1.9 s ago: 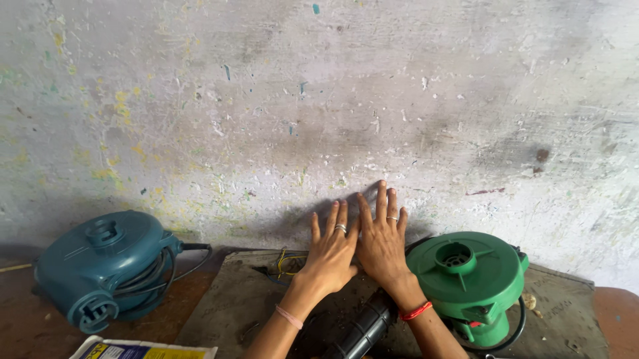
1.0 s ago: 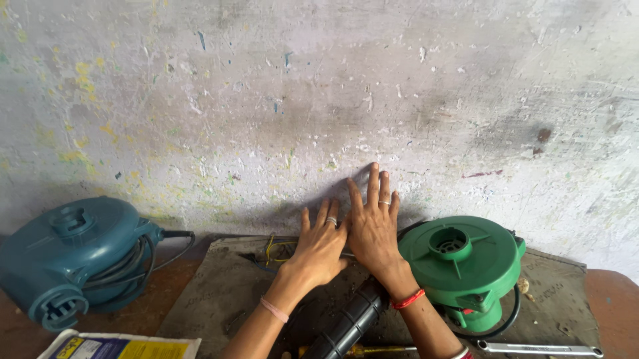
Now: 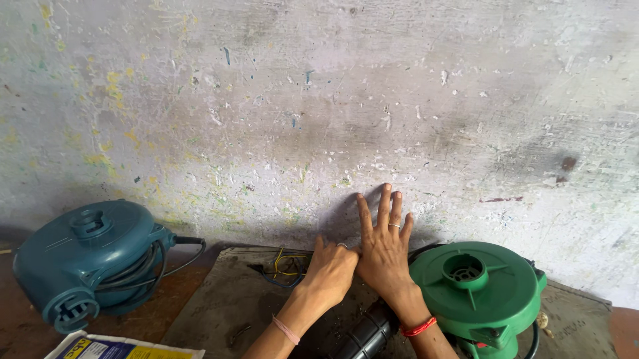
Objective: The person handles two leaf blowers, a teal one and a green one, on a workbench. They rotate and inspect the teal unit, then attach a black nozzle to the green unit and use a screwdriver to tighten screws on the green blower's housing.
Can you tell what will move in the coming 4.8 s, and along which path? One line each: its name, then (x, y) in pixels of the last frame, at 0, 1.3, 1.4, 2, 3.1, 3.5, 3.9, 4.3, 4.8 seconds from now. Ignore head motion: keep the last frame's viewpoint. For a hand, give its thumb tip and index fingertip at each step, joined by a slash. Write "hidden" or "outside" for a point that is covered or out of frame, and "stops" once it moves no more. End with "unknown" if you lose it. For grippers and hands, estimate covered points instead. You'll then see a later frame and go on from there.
left hand: (341, 269)/(348, 268) (337, 266)/(346, 258) (335, 265)/(343, 258) (336, 257)/(338, 259) (342, 268)/(342, 250) (343, 267)/(340, 253) (343, 269)/(342, 254) (340, 245)/(336, 230) (344, 270)/(344, 252)
right hand: (361, 248)/(363, 191) (352, 245)/(362, 195) (350, 247)/(361, 193) (344, 250)/(363, 196) (349, 247)/(370, 194) (350, 244)/(374, 193) (349, 246)/(372, 197) (347, 221)/(370, 177) (350, 241)/(373, 197)

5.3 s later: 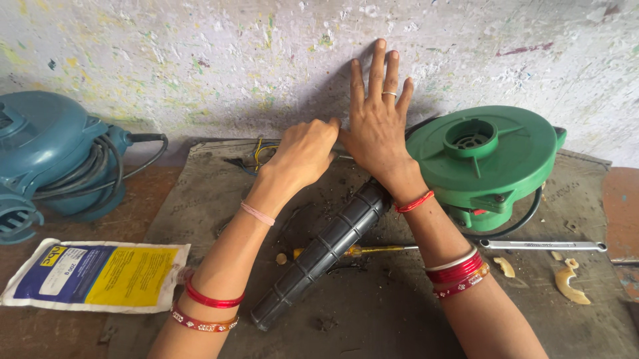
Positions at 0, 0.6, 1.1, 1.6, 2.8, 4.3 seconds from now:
green leaf blower: (477, 158) (477, 158) (477, 158) (477, 158) (477, 158) (502, 189)
black ribbed nozzle: (323, 251) (323, 251) (323, 251) (323, 251) (330, 244) (298, 192)
left hand: (330, 155)/(328, 134) (429, 219)/(439, 201) (432, 213)/(429, 208) (316, 109)/(338, 87) (398, 209)/(395, 166) (331, 203)/(332, 189)
right hand: (333, 122)/(360, 60) (335, 132)/(357, 61) (337, 133)/(358, 65) (403, 109)/(413, 57) (420, 132)/(432, 81) (444, 137)/(459, 144)

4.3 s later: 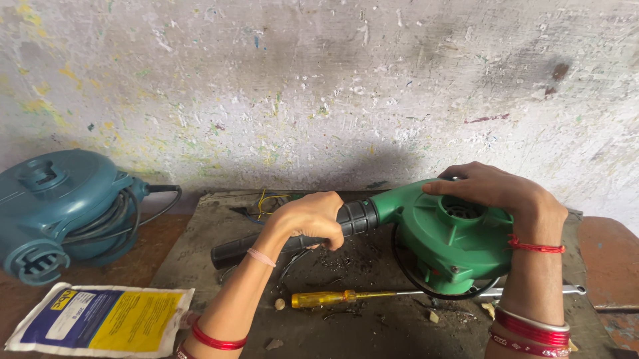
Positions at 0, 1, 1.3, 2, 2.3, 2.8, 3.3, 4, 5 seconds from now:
green leaf blower: (457, 231) (471, 227) (471, 228) (469, 228) (469, 227) (466, 229) (459, 225) (457, 225) (387, 212)
black ribbed nozzle: (297, 235) (300, 215) (300, 215) (298, 217) (300, 211) (301, 203) (300, 200) (296, 207) (247, 179)
left hand: (327, 247)/(327, 234) (337, 213)/(355, 189) (331, 215)/(347, 198) (328, 218)/(338, 210) (330, 210)/(342, 203) (331, 203)/(349, 185) (330, 204)/(341, 194) (329, 209)/(336, 205) (277, 185)/(290, 171)
right hand: (424, 188)/(440, 194) (450, 183)/(454, 189) (448, 182)/(453, 189) (453, 183)/(455, 194) (452, 184)/(453, 197) (457, 185)/(459, 197) (457, 183)/(458, 196) (458, 183)/(459, 197) (362, 163)/(367, 157)

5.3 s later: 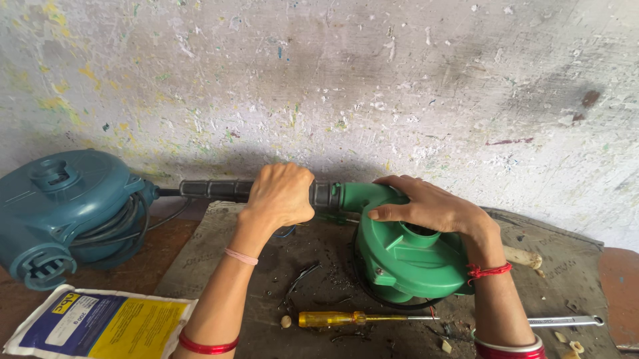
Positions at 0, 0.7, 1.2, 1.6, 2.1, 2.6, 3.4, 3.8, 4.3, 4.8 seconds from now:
green leaf blower: (415, 244) (416, 246) (424, 249) (420, 251) (422, 249) (420, 251) (420, 248) (430, 247) (436, 243) (420, 248)
black ribbed nozzle: (260, 192) (265, 186) (252, 197) (265, 189) (259, 193) (263, 189) (266, 184) (279, 190) (303, 152) (304, 226)
left hand: (291, 199)/(295, 195) (295, 189)/(314, 176) (295, 202)/(296, 199) (293, 194)/(313, 179) (292, 204)/(295, 200) (293, 198)/(296, 194) (322, 191)/(335, 165) (334, 198)/(331, 189) (330, 182)/(314, 147) (281, 121)/(299, 147)
right hand: (369, 215)/(379, 185) (371, 216)/(380, 189) (377, 218)/(381, 191) (378, 220)/(377, 190) (382, 219)/(378, 189) (380, 215)/(383, 188) (385, 214)/(381, 189) (399, 219)/(384, 192) (418, 204)/(403, 183) (381, 205)/(384, 190)

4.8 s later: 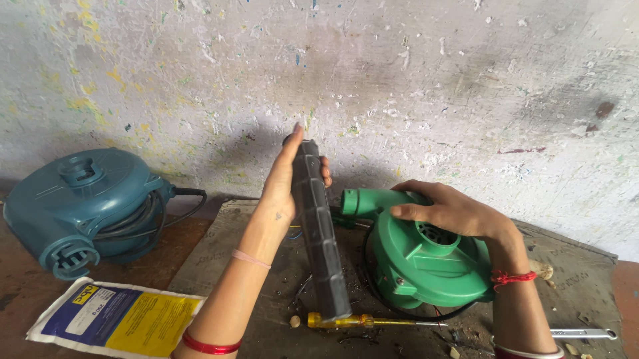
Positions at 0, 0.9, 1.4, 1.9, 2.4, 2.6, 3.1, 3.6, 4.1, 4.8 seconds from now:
green leaf blower: (430, 253) (426, 253) (426, 253) (426, 253) (426, 253) (426, 253) (426, 253) (432, 252) (424, 248) (369, 228)
black ribbed nozzle: (318, 227) (280, 171) (229, 185) (212, 134) (131, 142) (151, 162) (165, 163) stops
left hand: (297, 125)/(313, 151) (231, 118)/(230, 116) (290, 179)/(290, 142) (263, 174)/(282, 153) (185, 173)/(185, 151) (185, 176)/(183, 163) (257, 153)/(256, 132) (365, 185)/(359, 201) (350, 179)/(338, 206) (316, 161)/(309, 161)
right hand: (393, 210)/(395, 196) (356, 231)/(349, 194) (379, 217)/(372, 187) (391, 212)/(385, 184) (385, 216)/(380, 187) (384, 216)/(380, 188) (399, 203)/(385, 187) (430, 205)/(428, 199) (423, 200)/(422, 202) (423, 208)/(416, 197)

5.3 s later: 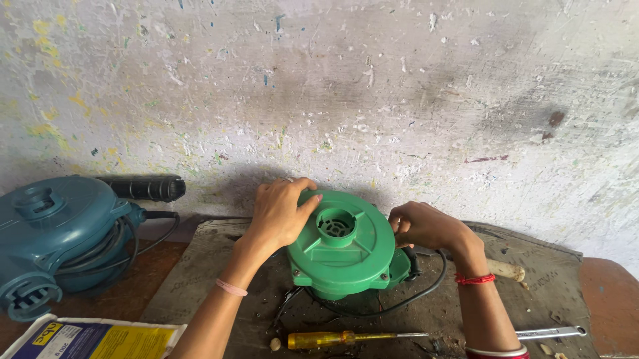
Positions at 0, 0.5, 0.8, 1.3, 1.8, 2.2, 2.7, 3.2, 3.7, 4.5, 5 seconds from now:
left hand: (318, 198)/(312, 190) (327, 200)/(312, 193) (323, 199)/(313, 192) (321, 198)/(311, 189) (321, 198)/(311, 190) (321, 198)/(310, 189) (314, 194)/(312, 192) (314, 194)/(312, 194) (314, 195)/(311, 191) (299, 185)/(294, 175) (299, 186)/(295, 183)
right hand: (395, 243)/(393, 233) (394, 239)/(395, 234) (391, 222)/(387, 220) (325, 207)/(329, 194) (334, 203)/(335, 192) (334, 203)/(334, 192) (334, 203)/(334, 193) (352, 201)/(342, 192) (353, 200)/(343, 191) (347, 199)/(351, 186) (350, 202)/(347, 194)

